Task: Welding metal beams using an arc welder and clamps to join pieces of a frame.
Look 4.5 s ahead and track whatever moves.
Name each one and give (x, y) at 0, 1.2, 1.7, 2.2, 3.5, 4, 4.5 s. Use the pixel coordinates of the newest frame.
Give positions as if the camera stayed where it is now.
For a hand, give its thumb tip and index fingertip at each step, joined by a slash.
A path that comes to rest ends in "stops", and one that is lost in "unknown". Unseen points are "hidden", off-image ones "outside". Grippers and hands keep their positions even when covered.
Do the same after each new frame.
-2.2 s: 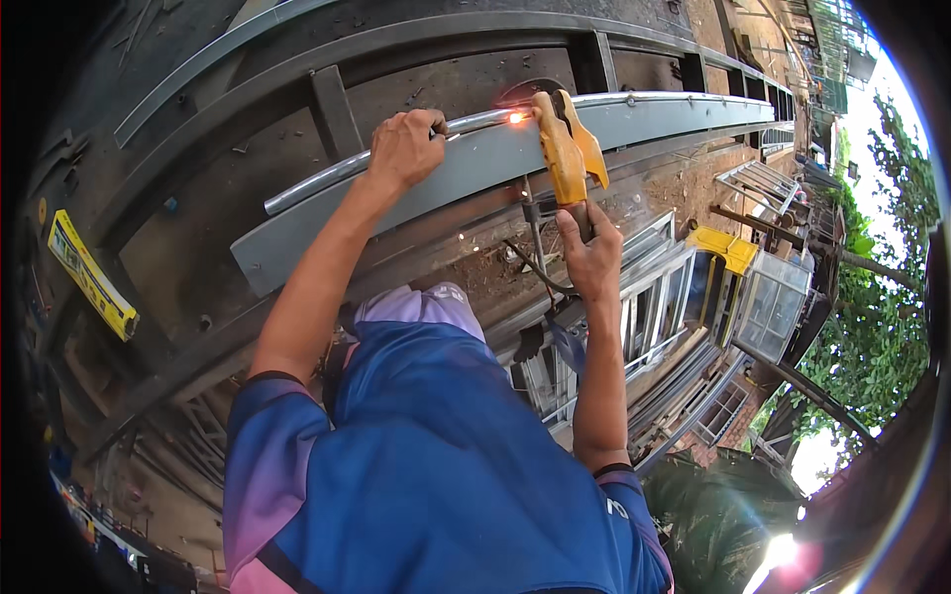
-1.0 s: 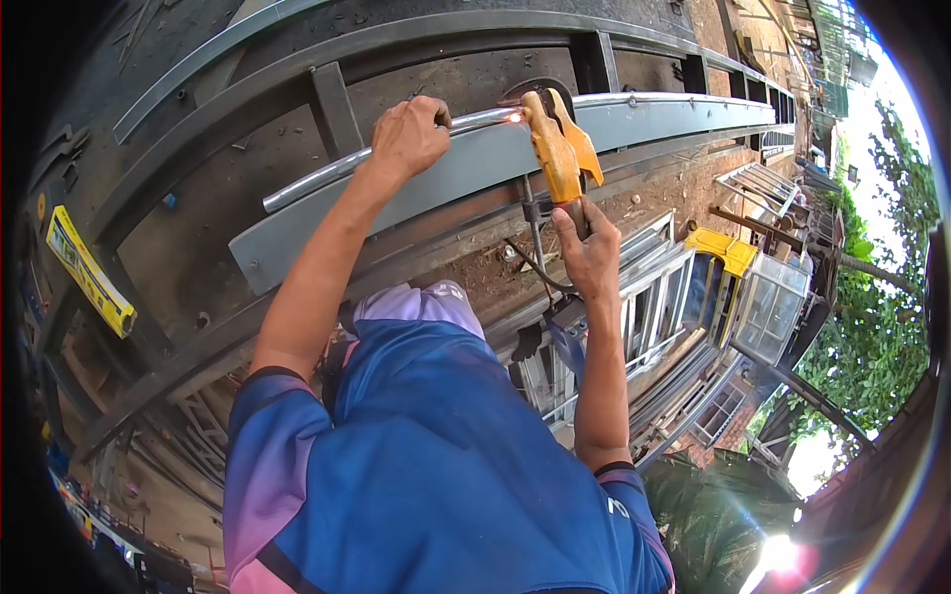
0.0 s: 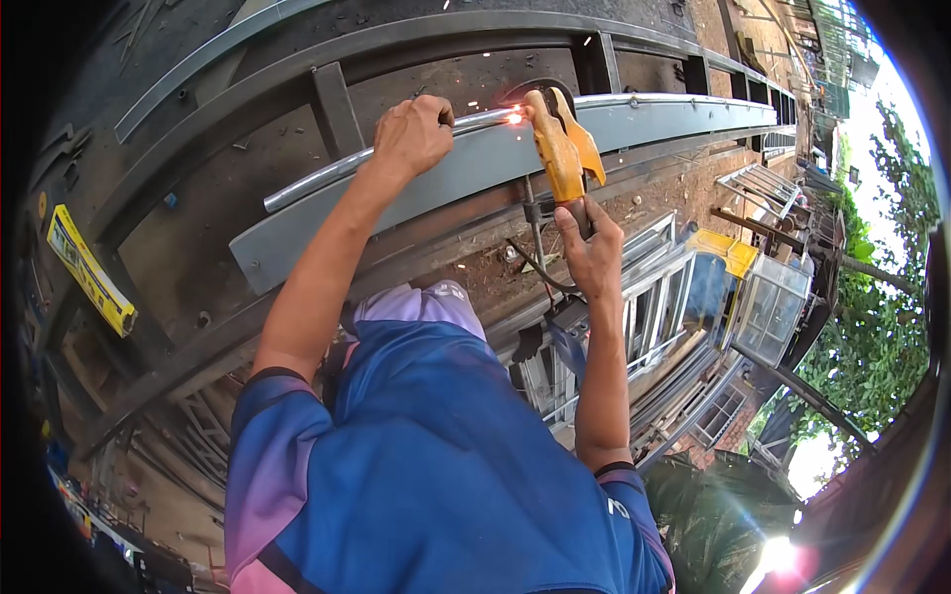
yellow and red electrode holder: (565, 171) (561, 171) (566, 175) (564, 172) (560, 171) (581, 173) (644, 245)
left hand: (440, 130)/(442, 123) (443, 131)/(445, 126) (443, 131)/(445, 127) (442, 130)/(445, 125) (442, 130)/(444, 125) (447, 128)/(447, 124) (550, 130)/(547, 122)
right hand: (559, 211)/(572, 200) (558, 209)/(570, 201) (560, 209)/(571, 200) (562, 208)/(568, 201) (557, 208)/(567, 202) (575, 211)/(576, 207) (637, 265)/(622, 271)

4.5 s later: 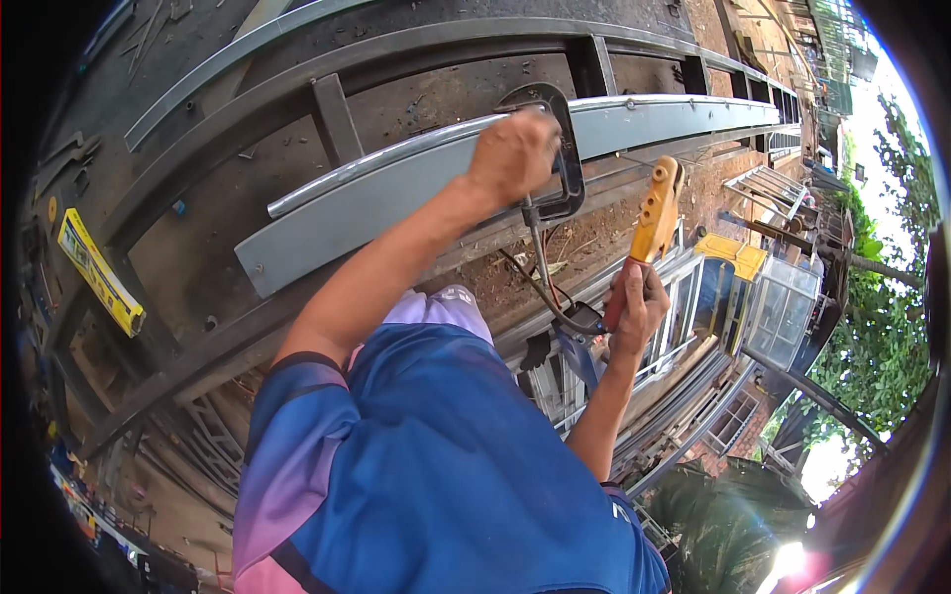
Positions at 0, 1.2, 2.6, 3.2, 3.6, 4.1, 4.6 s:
yellow and red electrode holder: (643, 245) (644, 329) (626, 282) (496, 285) (396, 254) (370, 262) (364, 257)
thin welding filler rod: hidden hidden (330, 225) (244, 232) (257, 221) (271, 226) (271, 225)
left hand: (544, 132)/(541, 124) (538, 116)/(532, 113) (307, 256)/(299, 255) (214, 259)/(213, 257) (226, 235)/(229, 234) (243, 238)/(243, 239) (243, 236)/(242, 239)
right hand: (636, 265)/(623, 272) (640, 345)/(624, 336) (626, 301)/(607, 289) (506, 317)/(482, 309) (398, 304)/(406, 297) (371, 306)/(384, 294) (365, 299)/(382, 283)

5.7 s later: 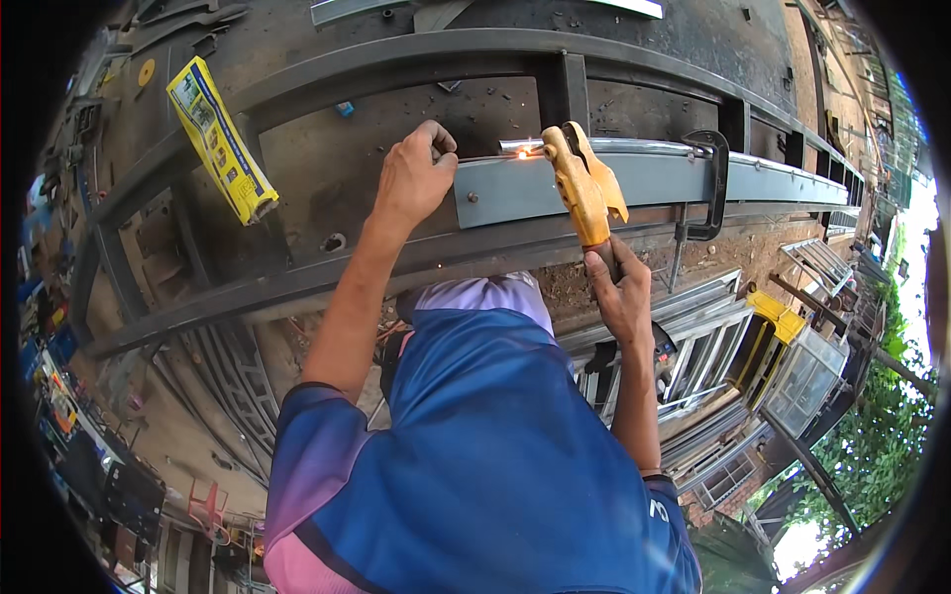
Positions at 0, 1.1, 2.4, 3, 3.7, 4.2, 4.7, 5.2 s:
left hand: (450, 157)/(444, 150) (450, 155)/(443, 151) (448, 155)/(441, 152) (451, 153)/(444, 149) (456, 153)/(449, 151) (461, 151)/(451, 150) (472, 151)/(465, 149) (484, 162)/(480, 159)

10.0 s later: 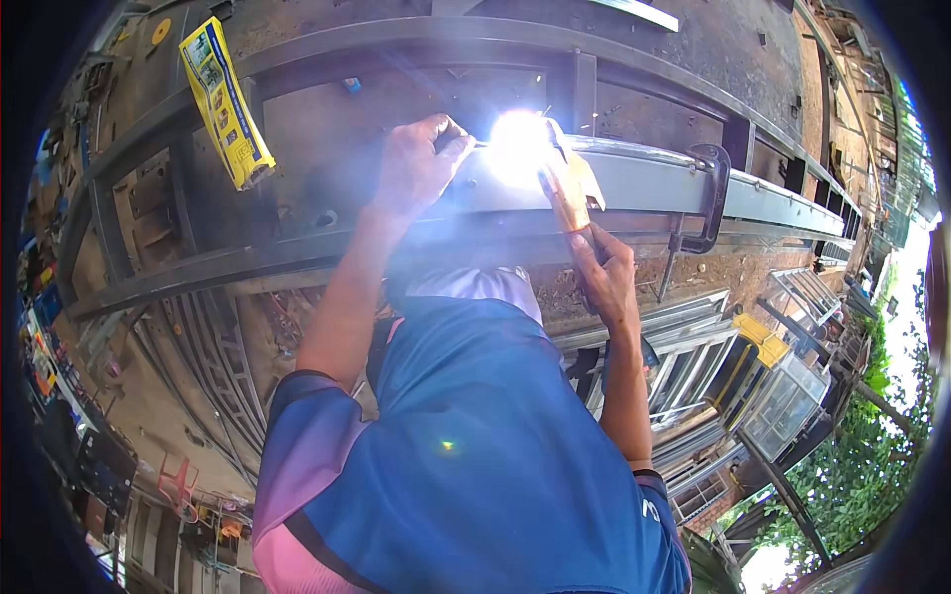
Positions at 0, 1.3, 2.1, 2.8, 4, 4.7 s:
yellow and red electrode holder: (572, 205) (573, 206) (567, 208) (569, 204) (680, 279) (671, 334)
left hand: (466, 141)/(456, 143) (470, 145)/(461, 145) (467, 144)/(456, 145) (469, 145)/(460, 145) (511, 118)/(499, 118) (377, 156)/(386, 166)
right hand: (579, 236)/(573, 237) (573, 241)/(566, 236) (570, 241)/(566, 241) (574, 239)/(566, 245) (675, 286)/(659, 288) (647, 338)/(645, 338)

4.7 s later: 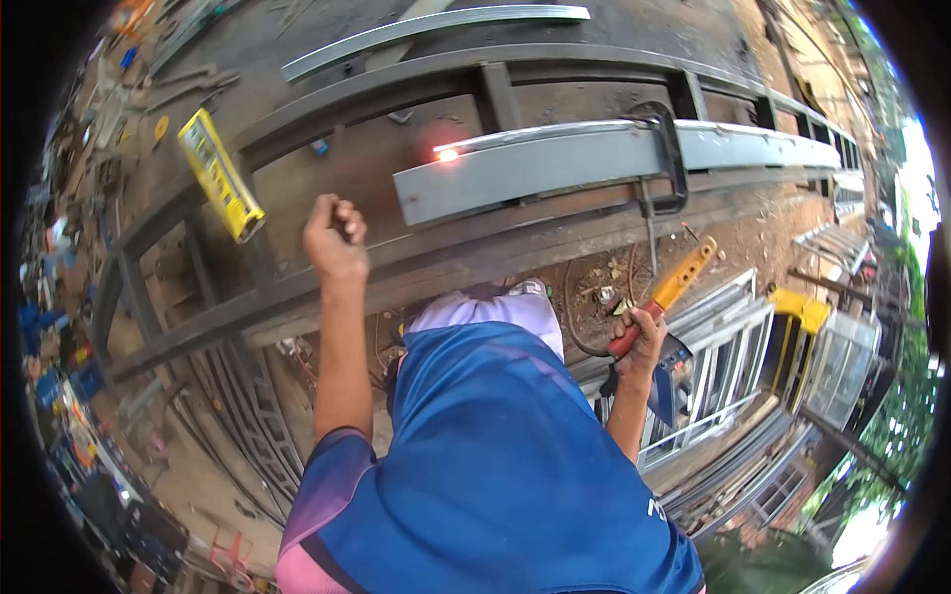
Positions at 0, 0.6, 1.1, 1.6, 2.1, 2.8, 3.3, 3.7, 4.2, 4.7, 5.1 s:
yellow and red electrode holder: (663, 297) (699, 287) (712, 292) (716, 270) (713, 270) (692, 300) (682, 313) (692, 315) (702, 310) (713, 301) (724, 291)
thin welding filler rod: hidden (542, 214) (642, 209) (476, 256) hidden hidden hidden hidden hidden hidden hidden
left hand: (328, 194)/(337, 201) (532, 232)/(535, 248) (639, 230)/(638, 242) (488, 280)/(493, 284) (391, 313)/(396, 315) (497, 276)/(492, 271) (624, 272)/(619, 254) (615, 264)/(595, 253) (604, 261)/(596, 256) (628, 254)/(623, 259) (584, 263)/(577, 236)
right hand: (637, 308)/(637, 311) (679, 293)/(677, 298) (700, 297)/(697, 299) (705, 273)/(701, 274) (704, 270)/(701, 271) (678, 293)/(675, 300) (671, 304)/(667, 310) (683, 305)/(679, 310) (693, 298)/(689, 303) (701, 293)/(700, 299) (710, 288)/(711, 295)

